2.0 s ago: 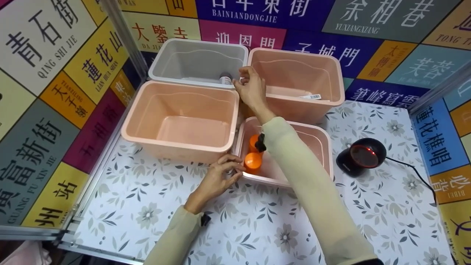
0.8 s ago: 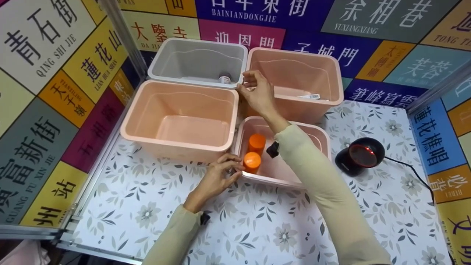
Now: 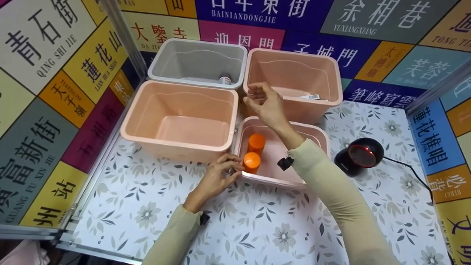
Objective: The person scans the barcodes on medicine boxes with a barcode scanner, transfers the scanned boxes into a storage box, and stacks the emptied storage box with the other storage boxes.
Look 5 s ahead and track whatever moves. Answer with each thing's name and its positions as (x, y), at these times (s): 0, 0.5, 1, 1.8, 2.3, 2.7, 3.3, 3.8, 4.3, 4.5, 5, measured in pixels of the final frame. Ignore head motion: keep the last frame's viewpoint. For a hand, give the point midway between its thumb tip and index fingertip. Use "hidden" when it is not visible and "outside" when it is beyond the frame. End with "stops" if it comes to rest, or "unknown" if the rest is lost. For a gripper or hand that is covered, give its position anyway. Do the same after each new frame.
right hand: (251, 90) (257, 101) (260, 115) (265, 131) (266, 134) (266, 140) (264, 139) (263, 140) (264, 142) (265, 142) (268, 143)

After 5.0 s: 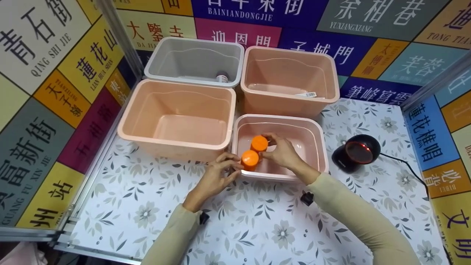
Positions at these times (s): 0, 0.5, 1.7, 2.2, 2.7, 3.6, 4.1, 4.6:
orange medicine bottle: (258, 145) (260, 145) (279, 136) (290, 135) (304, 135) (336, 139) (353, 146) (361, 154)
right hand: (266, 141) (266, 140) (288, 128) (300, 126) (315, 128) (349, 132) (367, 140) (376, 150)

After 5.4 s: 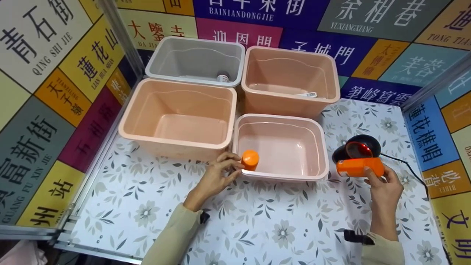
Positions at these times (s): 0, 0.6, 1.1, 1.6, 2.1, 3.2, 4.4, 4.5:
right hand: (373, 160) (373, 165) (376, 168) (378, 169) (380, 170) (378, 170) (373, 172) (373, 172)

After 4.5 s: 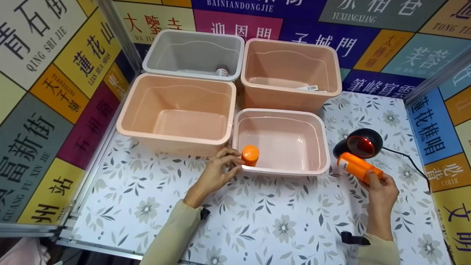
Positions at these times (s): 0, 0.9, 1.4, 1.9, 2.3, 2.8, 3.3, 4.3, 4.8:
orange medicine bottle: (359, 168) (360, 164) (360, 159) (356, 149) (348, 140) (338, 128) (325, 115) (287, 87) (268, 76)
right hand: (375, 166) (374, 163) (376, 157) (370, 148) (362, 138) (350, 125) (338, 112) (299, 83) (277, 72)

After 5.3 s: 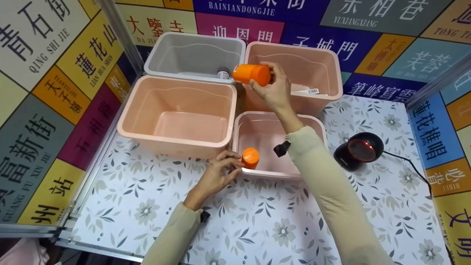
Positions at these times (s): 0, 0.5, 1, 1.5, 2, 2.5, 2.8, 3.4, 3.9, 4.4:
orange medicine bottle: (252, 74) (244, 71) (237, 71) (226, 71) hidden hidden hidden hidden hidden hidden
right hand: (260, 70) (251, 68) (245, 68) (242, 71) (240, 74) (244, 82) (245, 87) (252, 100) (255, 115) (259, 132)

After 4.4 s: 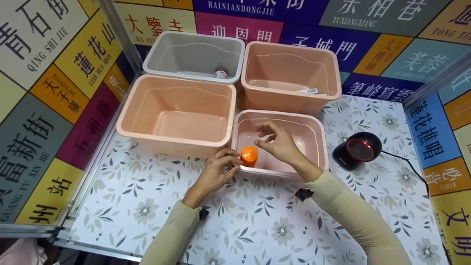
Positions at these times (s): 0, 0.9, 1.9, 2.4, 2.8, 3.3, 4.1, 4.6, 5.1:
orange medicine bottle: (249, 157) (249, 157) (251, 155) (259, 147) (270, 139) (285, 134) (311, 136) (337, 138) (356, 145)
right hand: (259, 131) (257, 150) (255, 152) (267, 139) (279, 132) (296, 126) (322, 128) (350, 130) (369, 137)

